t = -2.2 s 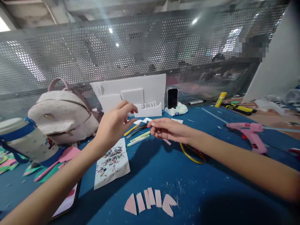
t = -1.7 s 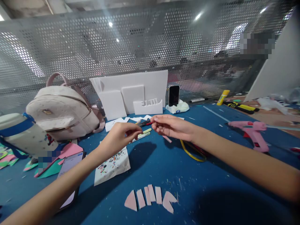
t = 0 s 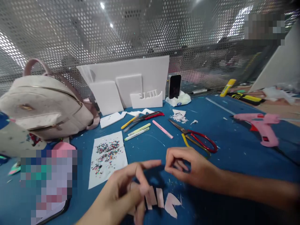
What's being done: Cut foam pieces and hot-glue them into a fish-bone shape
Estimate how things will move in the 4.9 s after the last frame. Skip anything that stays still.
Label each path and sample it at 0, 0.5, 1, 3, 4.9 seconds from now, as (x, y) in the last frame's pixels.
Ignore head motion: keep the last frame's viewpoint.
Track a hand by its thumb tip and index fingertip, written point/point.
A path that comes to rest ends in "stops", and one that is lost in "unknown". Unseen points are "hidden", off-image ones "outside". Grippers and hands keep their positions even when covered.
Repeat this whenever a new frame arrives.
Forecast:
scissors with red and yellow handles: (192, 135) (192, 135) (190, 136) (209, 153) (211, 153)
pink notched foam fish tail: (172, 204) (172, 204) (172, 204) (172, 204) (170, 193)
right hand: (166, 169)/(171, 172) (170, 162)/(168, 153) (197, 145)/(200, 140) (216, 153)/(218, 149) (171, 217)/(160, 189)

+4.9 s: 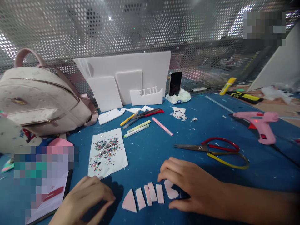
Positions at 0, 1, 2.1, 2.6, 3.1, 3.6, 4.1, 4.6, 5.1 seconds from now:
pink triangular foam fish head: (129, 202) (129, 202) (153, 214) (148, 219) outside outside (129, 200) (124, 207) (121, 224)
pink foam strip: (140, 199) (140, 199) (140, 199) (140, 199) (140, 199) (140, 199) (140, 199) (140, 199) (137, 205)
left hand: (109, 199)/(112, 204) (133, 169)/(141, 156) (153, 222)/(159, 194) outside/(152, 196) outside/(156, 205) outside/(159, 213) (131, 208)/(134, 188) (129, 222)/(131, 189) (130, 219)/(132, 198)
right hand: (171, 212)/(160, 185) (174, 210)/(162, 184) outside/(161, 214) (156, 223)/(158, 223) outside outside (178, 111)/(178, 106) (142, 215)/(141, 190) (135, 223)/(133, 203)

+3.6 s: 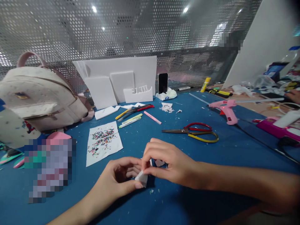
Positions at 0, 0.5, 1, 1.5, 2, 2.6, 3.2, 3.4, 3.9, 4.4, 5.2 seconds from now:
pink triangular foam fish head: (142, 178) (123, 159) (119, 172) (117, 174) stops
pink foam strip: (134, 169) (134, 169) (134, 169) (130, 164) (129, 170) (129, 168) (129, 173) (131, 177) (133, 180) (133, 180) (125, 165)
left hand: (145, 185)/(147, 167) (125, 166)/(128, 152) (124, 184)/(126, 161) (125, 175)/(126, 156) (129, 179)/(131, 160) (128, 175)/(131, 163) (128, 171)/(128, 169) (131, 174)/(133, 173) (133, 176)/(134, 174) (133, 177)/(134, 175) (123, 162)/(123, 164)
right hand: (144, 173)/(147, 173) (164, 102)/(163, 98) (135, 175)/(134, 159) (128, 164)/(127, 163) (126, 162)/(132, 171) (127, 160)/(131, 168) (133, 161)/(131, 158) (133, 170)/(130, 170) (132, 172)/(133, 172) (133, 172)/(133, 173) (132, 171)/(132, 169)

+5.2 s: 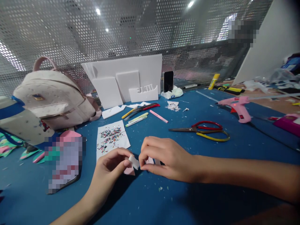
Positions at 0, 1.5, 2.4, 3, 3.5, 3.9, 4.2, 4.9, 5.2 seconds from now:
pink foam strip: (134, 162) (133, 163) (138, 167) stops
pink foam strip: (147, 165) (147, 165) (147, 165) (143, 156) (140, 160) (142, 162) (146, 159) (146, 169) (146, 169)
pink foam strip: (150, 161) (150, 161) (150, 161) (150, 161) (150, 161) (150, 161) (148, 160) (142, 159) (137, 162)
left hand: (132, 158)/(132, 161) (130, 161)/(130, 161) (137, 163)/(135, 165) (136, 163)/(136, 154) (132, 162)/(135, 163) (134, 162)/(138, 157) (134, 161)/(140, 159) (138, 165)/(138, 156) (136, 163)/(136, 162)
right hand: (142, 167)/(142, 166) (167, 103)/(167, 100) (148, 175)/(147, 160) (142, 149)/(140, 162) (142, 150)/(138, 154) (141, 161)/(142, 157) (148, 161)/(145, 156) (143, 157)/(139, 153) (140, 159)/(137, 157)

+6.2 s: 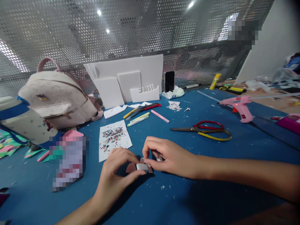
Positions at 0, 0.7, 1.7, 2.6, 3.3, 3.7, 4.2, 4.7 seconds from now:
pink foam strip: (142, 167) (141, 170) (141, 165) (141, 164) (140, 163) stops
left hand: (146, 170)/(140, 168) (150, 173)/(138, 172) (143, 168)/(138, 167) (142, 166)/(138, 165) (141, 164)/(138, 163) (138, 160)/(135, 160) (139, 160)/(136, 161) (141, 161)/(138, 162)
right hand: (146, 163)/(147, 162) (144, 172)/(144, 171) (147, 156)/(149, 157) (176, 103)/(176, 100) (172, 105)/(172, 102) (158, 173)/(156, 169) (154, 151)/(157, 153) (161, 150)/(160, 142)

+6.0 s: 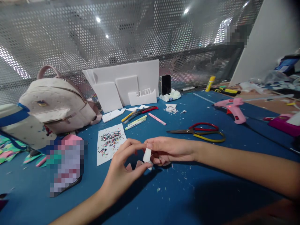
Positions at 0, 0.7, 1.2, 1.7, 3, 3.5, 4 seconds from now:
pink foam strip: (147, 155) (147, 161) (141, 158) (143, 160) (143, 155) (147, 159) hidden
pink notched foam fish tail: (163, 160) (163, 160) (163, 160) (163, 160) (163, 160) (158, 163) (150, 156)
left hand: (150, 162)/(150, 151) (154, 167)/(148, 153) (150, 165)/(139, 159) (152, 165)/(140, 161) (145, 158)/(144, 152) (150, 164)/(150, 156) (151, 163)/(154, 151)
right hand: (145, 145)/(147, 154) (142, 150)/(147, 155) (147, 155)/(146, 156) (146, 157)/(146, 158) (160, 141)/(160, 142) (164, 171)/(154, 162) (155, 154)/(148, 159)

